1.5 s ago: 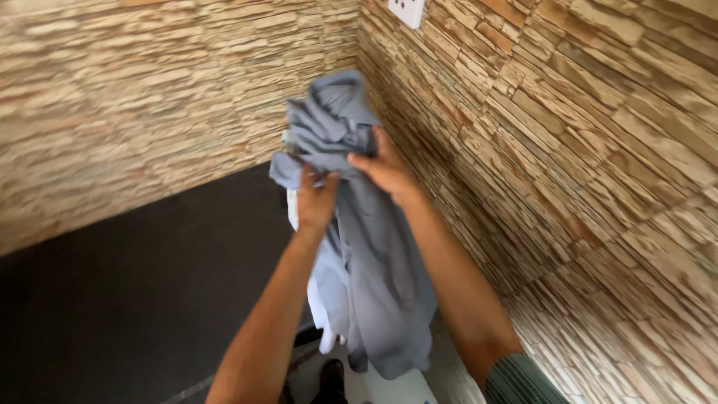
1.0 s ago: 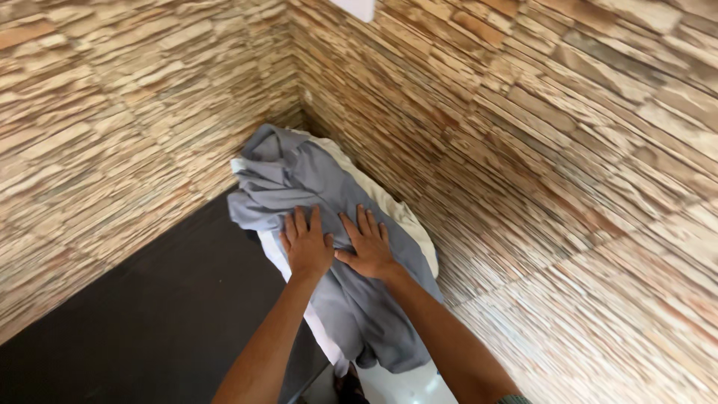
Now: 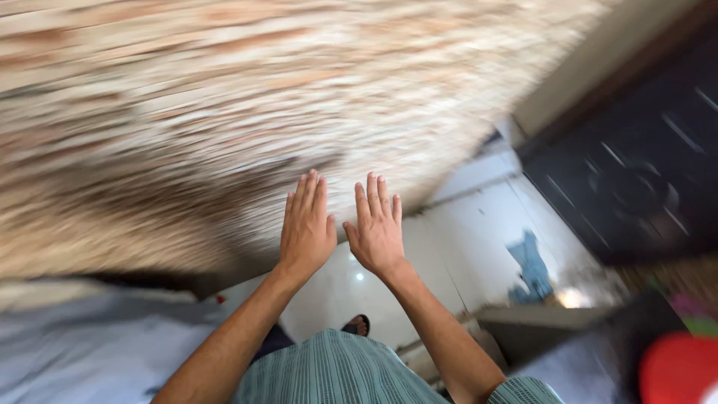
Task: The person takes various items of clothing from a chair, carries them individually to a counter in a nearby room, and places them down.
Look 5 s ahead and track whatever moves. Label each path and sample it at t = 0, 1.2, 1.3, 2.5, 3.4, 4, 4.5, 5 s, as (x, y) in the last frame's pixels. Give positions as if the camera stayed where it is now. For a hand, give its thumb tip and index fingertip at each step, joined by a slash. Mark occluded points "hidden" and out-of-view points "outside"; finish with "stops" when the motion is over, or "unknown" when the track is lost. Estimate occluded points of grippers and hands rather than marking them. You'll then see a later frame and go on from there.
left hand: (330, 217)/(321, 179) (655, 73)/(672, 36) (656, 58)/(671, 22) outside outside outside outside outside
right hand: (347, 226)/(361, 184) (658, 104)/(694, 92) (660, 89)/(694, 74) outside outside outside outside outside

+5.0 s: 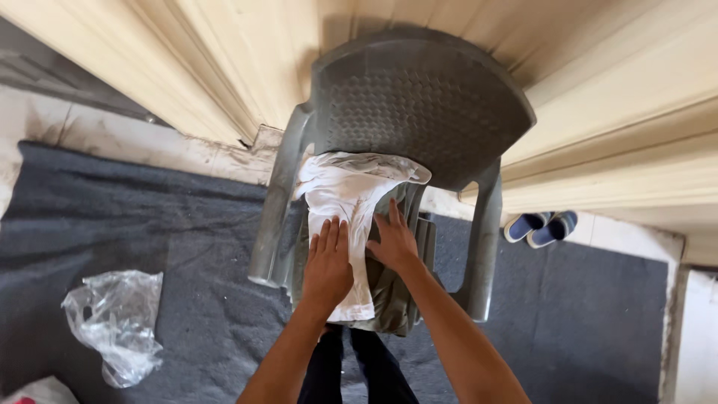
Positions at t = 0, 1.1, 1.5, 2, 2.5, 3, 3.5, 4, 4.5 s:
white garment: (348, 213) (354, 242) (375, 281) (447, 372) outside outside outside outside outside
left hand: (342, 260)/(341, 221) (375, 217)/(373, 214) (414, 252)/(406, 229) outside/(516, 377) outside outside outside outside outside
right hand: (369, 246)/(377, 214) (387, 251)/(403, 207) (372, 277)/(382, 252) (445, 403)/(484, 372) outside outside outside outside outside

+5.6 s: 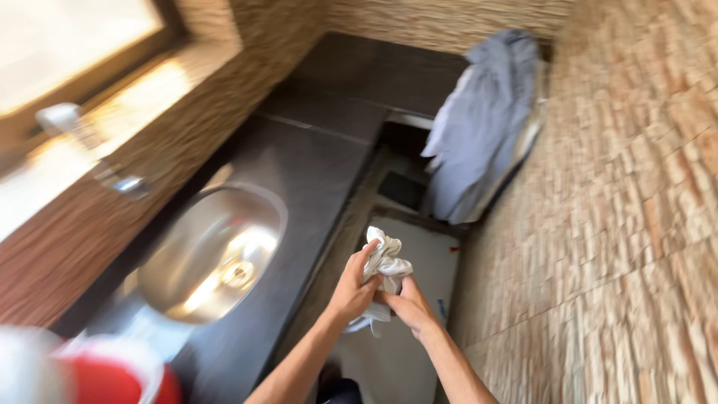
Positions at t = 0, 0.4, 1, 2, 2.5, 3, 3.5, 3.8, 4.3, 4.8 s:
white garment: (381, 269) (435, 189) (526, 81) (539, 53) (539, 53) hidden hidden hidden hidden hidden
left hand: (380, 278)/(377, 241) (440, 168)/(444, 144) (538, 38)/(548, 18) (517, 76)/(537, 60) (536, 122)/(565, 112) (502, 257)/(541, 273) outside outside unknown
right hand: (371, 292)/(386, 264) (436, 180)/(441, 182) (536, 53)/(538, 49) (515, 89)/(536, 77) (529, 143)/(564, 140) (466, 273)/(491, 304) outside outside unknown

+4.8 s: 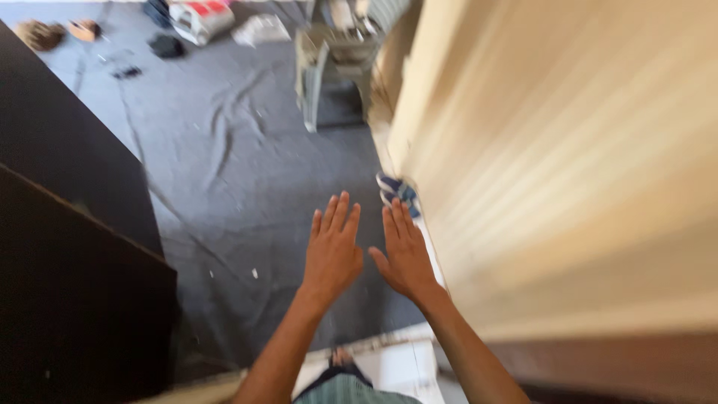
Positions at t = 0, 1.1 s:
left hand: (350, 246)/(353, 206) (275, 23)/outside
right hand: (372, 250)/(388, 207) (284, 33)/(288, 5)

